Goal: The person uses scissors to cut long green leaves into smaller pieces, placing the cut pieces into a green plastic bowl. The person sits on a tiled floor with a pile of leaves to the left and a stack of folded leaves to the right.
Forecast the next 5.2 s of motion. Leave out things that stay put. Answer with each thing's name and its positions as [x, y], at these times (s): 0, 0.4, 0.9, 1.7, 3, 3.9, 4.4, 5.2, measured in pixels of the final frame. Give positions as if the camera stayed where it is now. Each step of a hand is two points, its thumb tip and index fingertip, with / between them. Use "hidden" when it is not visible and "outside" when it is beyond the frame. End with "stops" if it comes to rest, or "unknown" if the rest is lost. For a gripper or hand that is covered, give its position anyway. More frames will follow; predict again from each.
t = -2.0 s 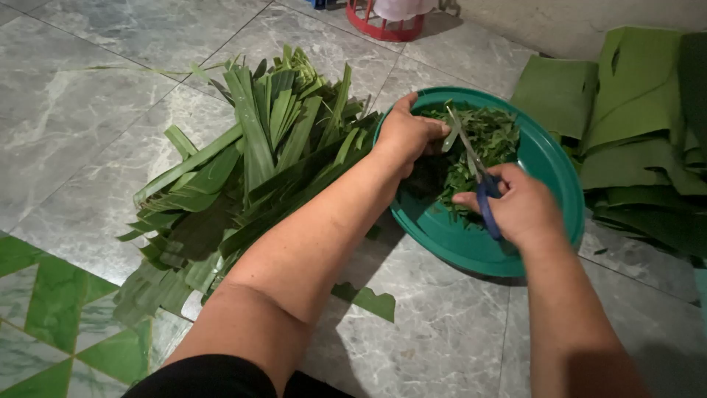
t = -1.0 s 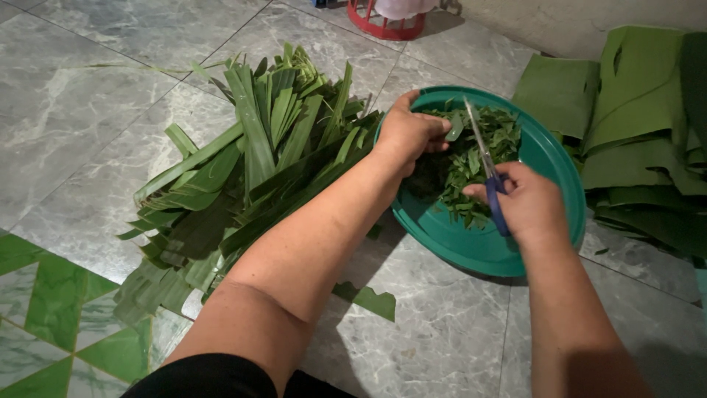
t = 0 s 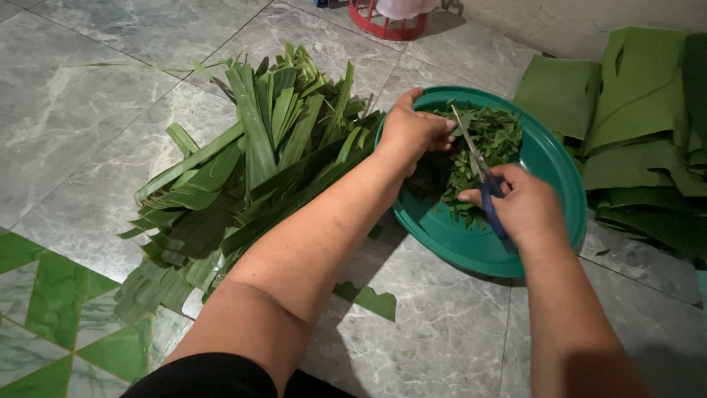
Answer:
blue-handled scissors: [482, 169] [484, 168] [485, 167] [498, 160] [490, 160] [505, 156] [518, 153] [508, 159]
long dark green leaf: hidden hidden hidden hidden [337, 210] [323, 154] [337, 156] [333, 156]
left hand: [448, 122]/[419, 92] [443, 123]/[414, 90] [444, 124]/[410, 87] [464, 127]/[452, 125] [365, 120]/[360, 117] [448, 74]/[460, 57] [454, 147]/[472, 119] [406, 126]/[405, 124]
right hand: [460, 198]/[487, 183] [459, 199]/[492, 181] [460, 194]/[486, 174] [472, 186]/[501, 169] [470, 183]/[493, 167] [477, 171]/[502, 166] [488, 166]/[507, 162] [481, 173]/[502, 168]

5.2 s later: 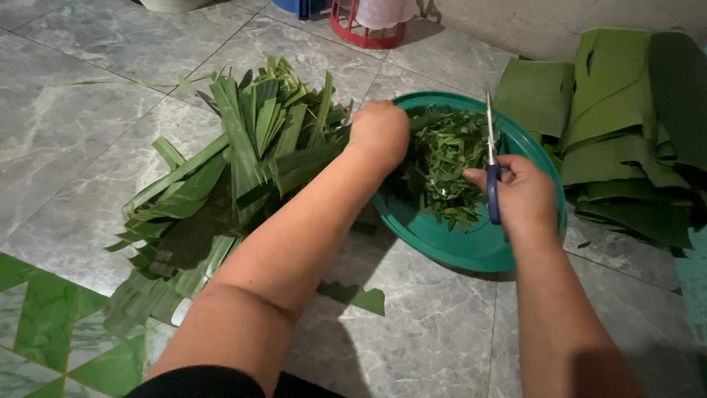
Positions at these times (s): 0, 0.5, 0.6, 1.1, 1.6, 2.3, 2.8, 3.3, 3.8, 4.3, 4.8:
blue-handled scissors: [492, 158] [489, 157] [490, 157] [488, 155] [493, 158] [488, 163] [483, 163] [487, 164] [482, 164] [478, 165] [475, 166]
narrow green leaf strip: hidden [432, 113] [432, 117] [449, 109] [451, 128] [455, 150] [446, 153] [441, 153] [442, 155] [438, 158] [435, 160]
long dark green leaf: [323, 161] [318, 147] [317, 161] stops
left hand: [392, 129]/[391, 127] [399, 118]/[398, 115] [413, 122]/[401, 120] [443, 123]/[440, 129] [445, 141]/[444, 148] [456, 156]/[451, 166] [451, 150]/[450, 158] [446, 149]/[448, 156] [449, 148]/[449, 156] [448, 144]/[449, 152] [446, 142]/[448, 150]
right hand: [465, 172]/[487, 167] [465, 175]/[484, 172] [465, 171]/[486, 167] [465, 173]/[479, 165] [467, 173]/[484, 171] [464, 179]/[482, 176] [459, 184]/[483, 173] [462, 184]/[488, 174] [461, 188]/[487, 173] [458, 188]/[479, 174] [456, 195]/[482, 179]

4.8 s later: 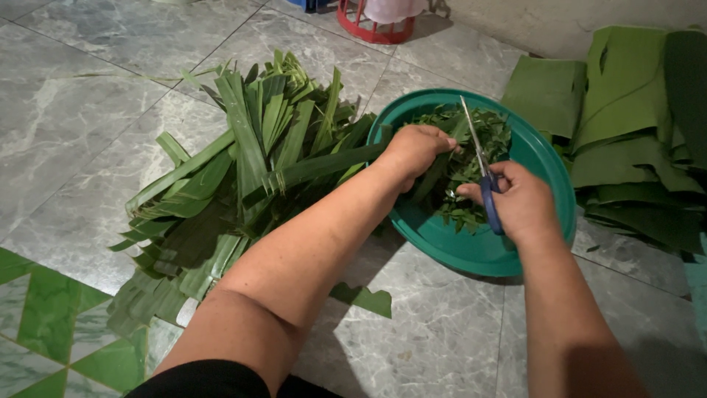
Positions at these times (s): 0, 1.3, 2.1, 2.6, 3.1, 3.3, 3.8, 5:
left hand: [453, 141]/[455, 149] [448, 133]/[450, 140] [449, 127]/[451, 135] [453, 140]/[453, 144] [449, 135]/[452, 136] [450, 138]/[452, 138] [449, 137]/[453, 138] [445, 128]/[446, 130]

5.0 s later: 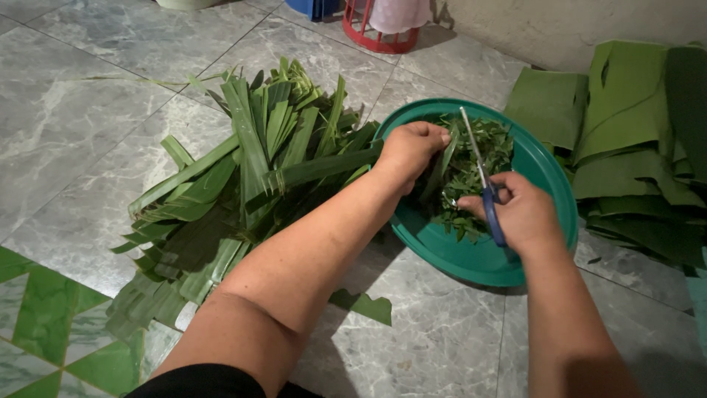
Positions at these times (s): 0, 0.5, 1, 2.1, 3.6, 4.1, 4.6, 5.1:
narrow green leaf strip: [444, 159] [448, 162] [444, 162] [444, 157] [450, 155] [449, 152] [457, 143] [453, 147]
left hand: [447, 136]/[448, 138] [462, 147]/[461, 144] [455, 142]/[453, 143] [445, 134]/[448, 133] [450, 140]/[451, 132] [446, 134]/[446, 130] [452, 141]/[451, 132] [451, 141]/[451, 132]

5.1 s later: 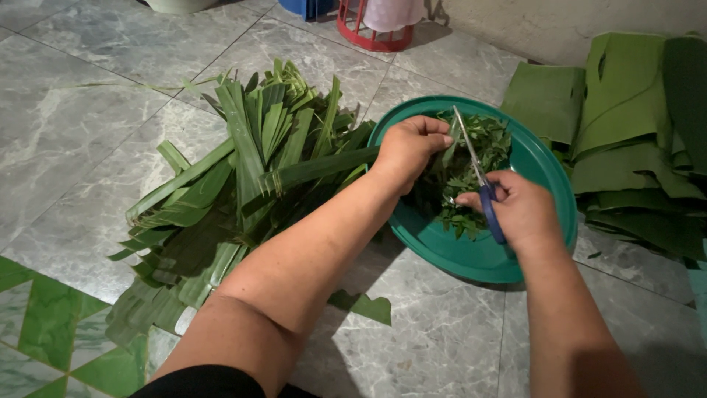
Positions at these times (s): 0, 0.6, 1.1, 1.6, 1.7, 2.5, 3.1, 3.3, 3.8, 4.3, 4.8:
left hand: [448, 139]/[447, 130] [446, 134]/[444, 129] [451, 139]/[447, 127] [448, 136]/[445, 129] [448, 136]/[446, 128] [447, 132]/[446, 128] [434, 122]/[435, 123] [436, 122]/[436, 123] [446, 135]/[446, 140] stops

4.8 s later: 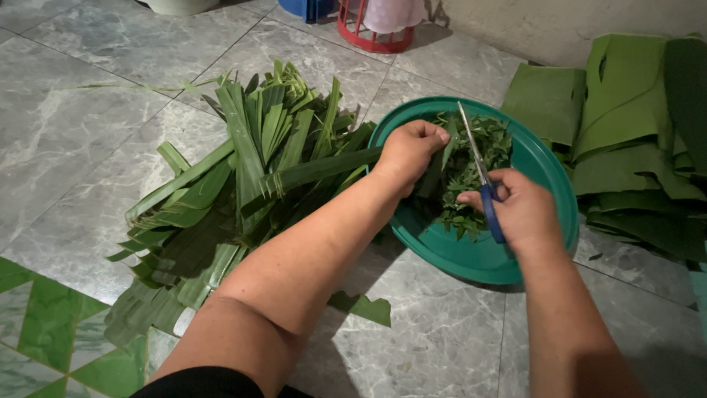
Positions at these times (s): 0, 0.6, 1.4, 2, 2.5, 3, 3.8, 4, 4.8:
narrow green leaf strip: [446, 151] [447, 155] [451, 148] [449, 149] [447, 148] [453, 142] [449, 143] [449, 143] [451, 135]
left hand: [445, 132]/[445, 138] [448, 136]/[447, 131] [444, 138]/[444, 130] [444, 136]/[441, 127] [440, 133]/[426, 117] [444, 142]/[431, 115] [441, 138]/[423, 110] [442, 137]/[424, 110] [440, 139]/[415, 106]
right hand: [459, 198]/[486, 181] [460, 198]/[484, 181] [461, 205]/[487, 189] [456, 210]/[484, 190] [458, 213]/[486, 192] [466, 201]/[484, 185] [462, 212]/[488, 192] [460, 204]/[481, 187] [464, 201]/[490, 186]

